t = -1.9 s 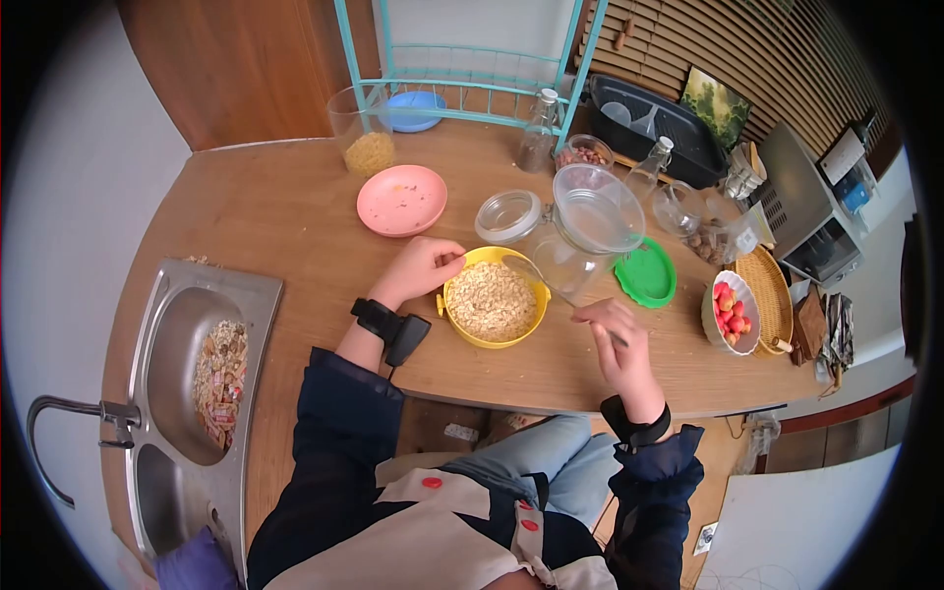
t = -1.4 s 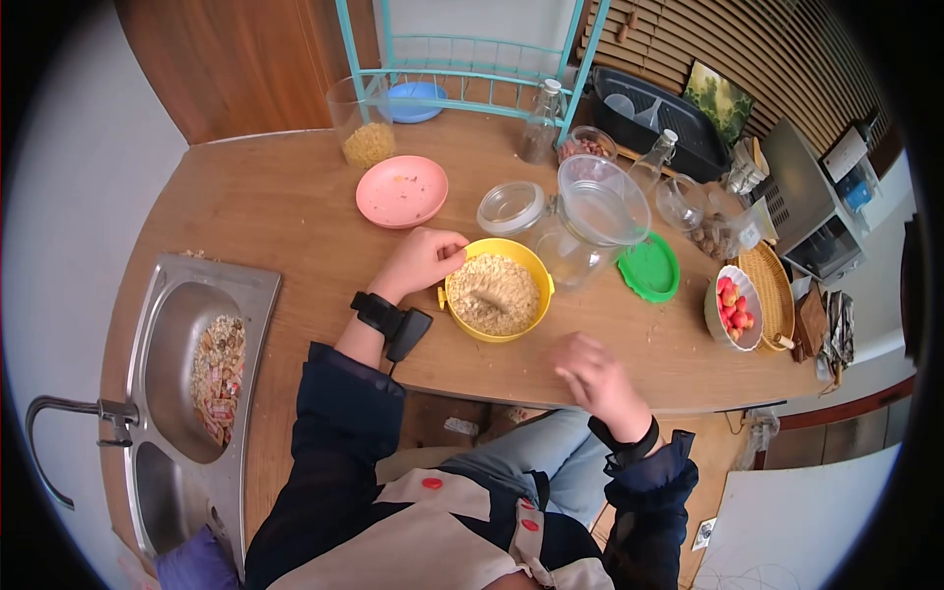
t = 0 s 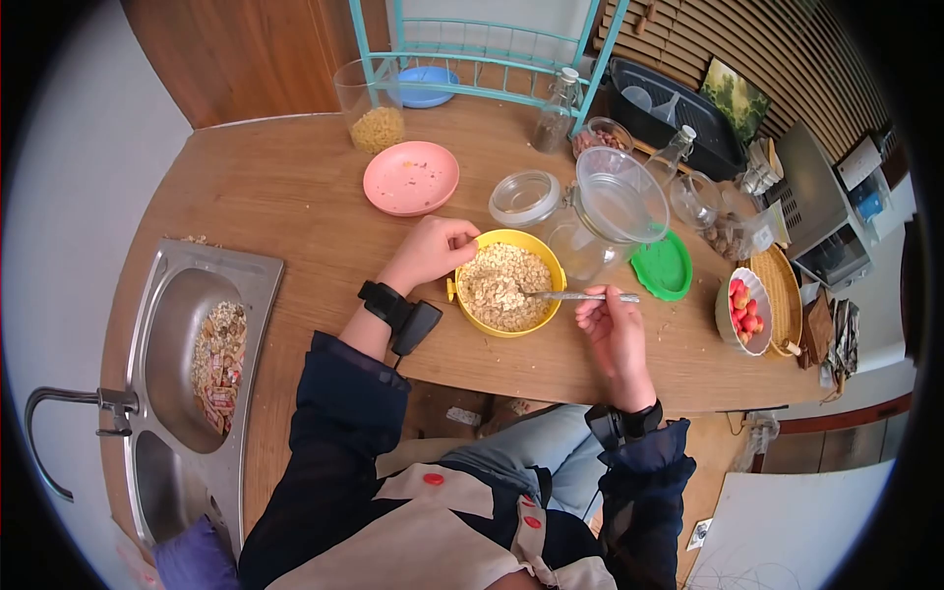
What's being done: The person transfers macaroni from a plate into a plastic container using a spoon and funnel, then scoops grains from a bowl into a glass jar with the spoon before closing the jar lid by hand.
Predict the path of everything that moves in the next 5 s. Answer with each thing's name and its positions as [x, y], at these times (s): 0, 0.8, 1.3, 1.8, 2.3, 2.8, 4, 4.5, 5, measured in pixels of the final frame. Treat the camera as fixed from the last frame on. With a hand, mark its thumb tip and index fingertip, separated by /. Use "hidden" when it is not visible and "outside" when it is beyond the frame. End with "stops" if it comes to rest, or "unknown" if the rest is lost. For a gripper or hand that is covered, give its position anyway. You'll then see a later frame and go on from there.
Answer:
metal spoon: [558, 295] [574, 290] [588, 279] [668, 202] [690, 208] [692, 209] [692, 211] [696, 214] [699, 215]
right hand: [616, 286]/[590, 291] [634, 288]/[608, 289] [661, 279]/[632, 277] [741, 229]/[714, 218] [748, 237]/[723, 224] [749, 241]/[726, 227] [748, 246]/[725, 229] [751, 250]/[728, 232] [753, 254]/[730, 235]

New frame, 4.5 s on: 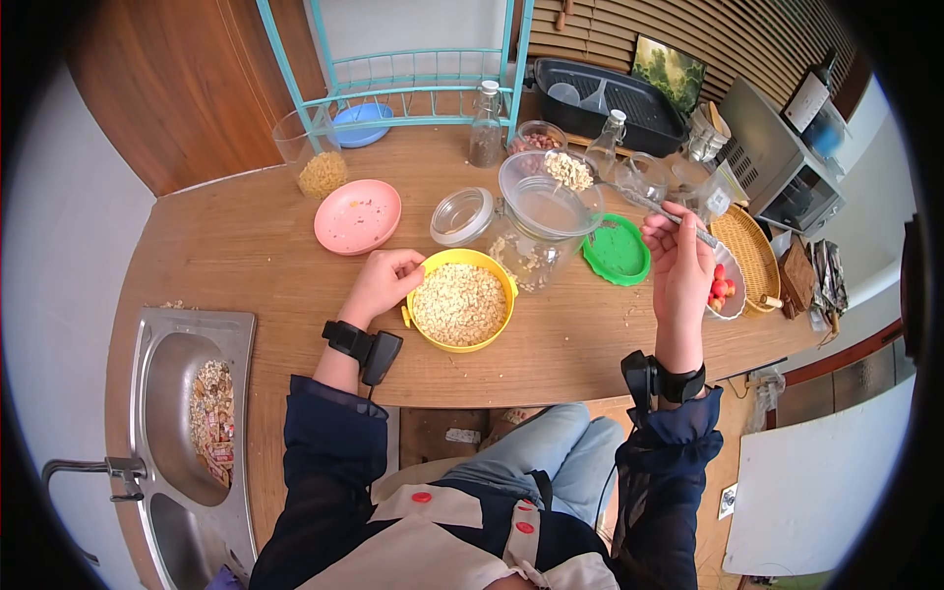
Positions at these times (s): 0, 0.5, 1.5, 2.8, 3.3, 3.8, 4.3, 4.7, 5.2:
metal spoon: [627, 195] [630, 195] [475, 315] [508, 309] [530, 304] [533, 303] [538, 293] [579, 245] [624, 189]
right hand: [692, 217]/[664, 205] [694, 221]/[667, 207] [519, 363]/[498, 342] [554, 303]/[529, 306] [588, 295]/[561, 299] [590, 296]/[564, 299] [604, 282]/[576, 287] unknown

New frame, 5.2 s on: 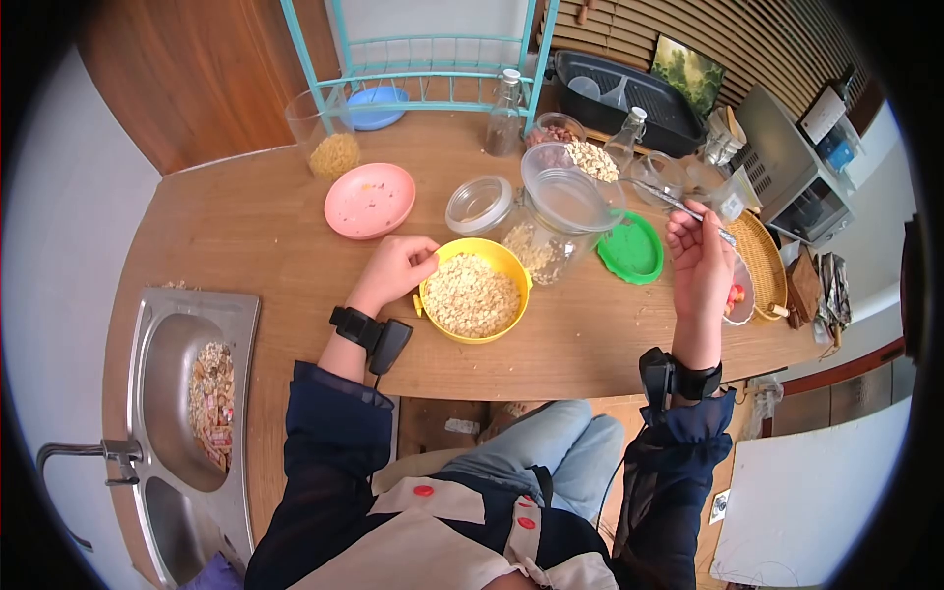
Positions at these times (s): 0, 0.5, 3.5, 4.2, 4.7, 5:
metal spoon: [646, 187] hidden [658, 194] [504, 293] [482, 339] [513, 291]

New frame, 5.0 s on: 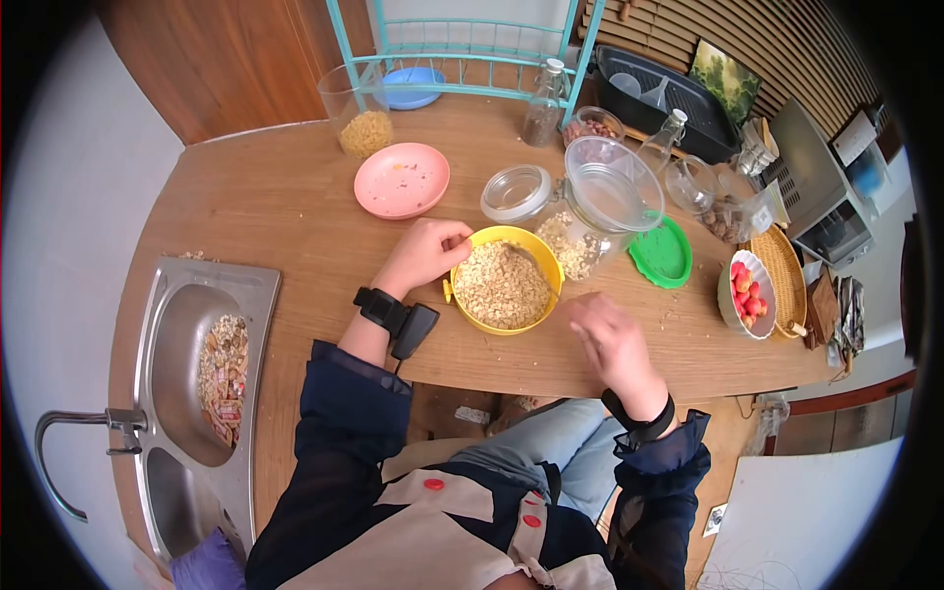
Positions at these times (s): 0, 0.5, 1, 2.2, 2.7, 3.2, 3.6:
metal spoon: [547, 285] [566, 290] [558, 295] [577, 286] [578, 288] [580, 289] [586, 276]
right hand: [568, 331]/[563, 312] [605, 299]/[585, 298] [604, 290]/[578, 292] [636, 291]/[611, 289] [637, 292]/[613, 290] [638, 293]/[614, 291] [654, 275]/[624, 275]

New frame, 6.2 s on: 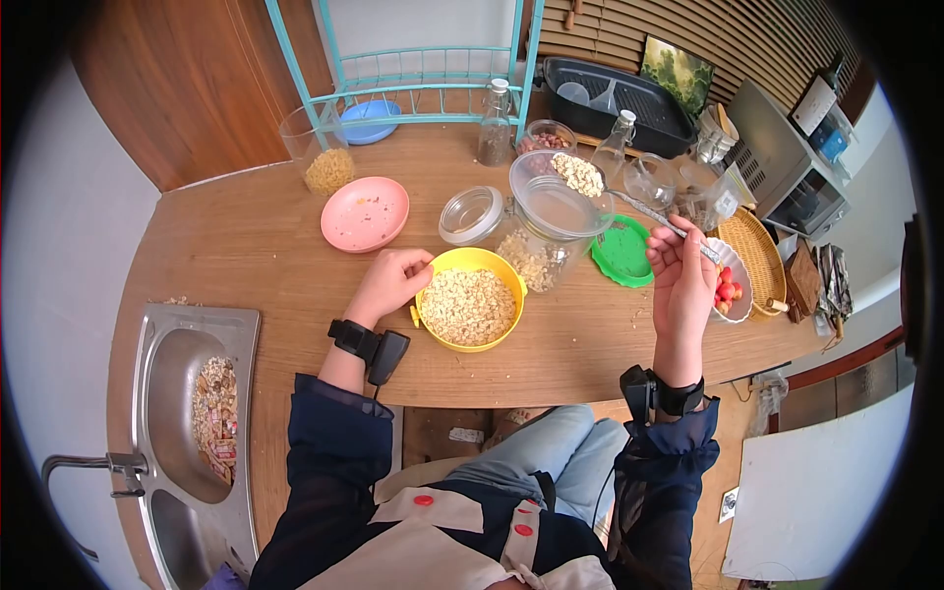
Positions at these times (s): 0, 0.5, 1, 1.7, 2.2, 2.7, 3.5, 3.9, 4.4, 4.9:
metal spoon: [634, 204] [634, 203] [633, 203] [630, 204] [633, 205] [635, 206] [512, 319] [525, 308] stops

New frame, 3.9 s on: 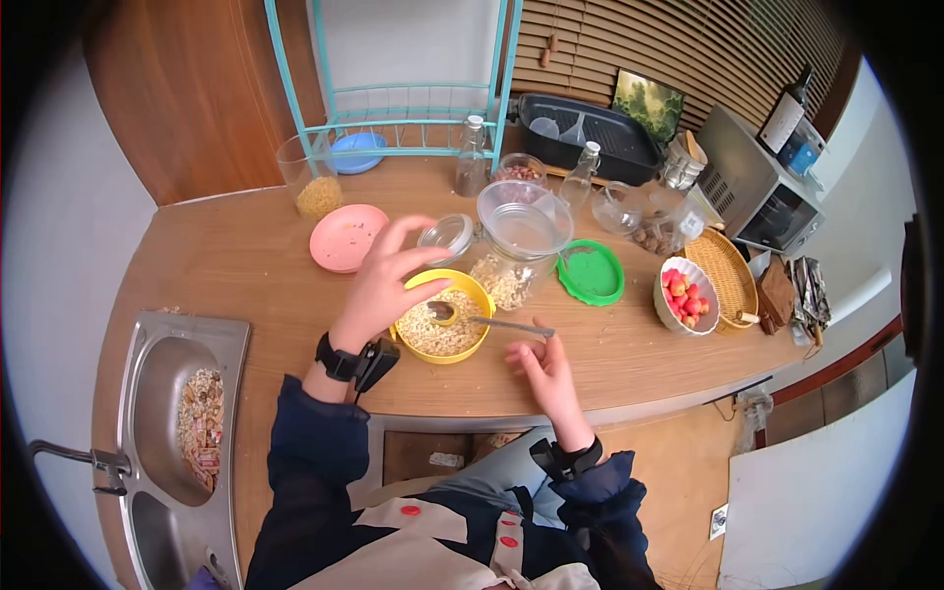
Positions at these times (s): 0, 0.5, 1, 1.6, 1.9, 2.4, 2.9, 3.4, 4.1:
metal spoon: [490, 322] [490, 322] [490, 322] [490, 322] [486, 321] [475, 307] [487, 325] [497, 324] [485, 325]
left hand: [444, 279]/[445, 254] [509, 259]/[505, 250] [501, 248]/[496, 238] [477, 258]/[478, 213] [406, 305]/[396, 297] [413, 283]/[400, 297] [413, 282]/[400, 295] [414, 283]/[403, 294] [413, 283]/[409, 290]
right hand: [522, 349]/[520, 336] [487, 407]/[507, 363] [489, 397]/[508, 360] [499, 395]/[517, 354] [526, 334]/[536, 307] [507, 326]/[501, 317] [535, 348]/[530, 336] [535, 333]/[527, 334] [530, 317]/[512, 322]

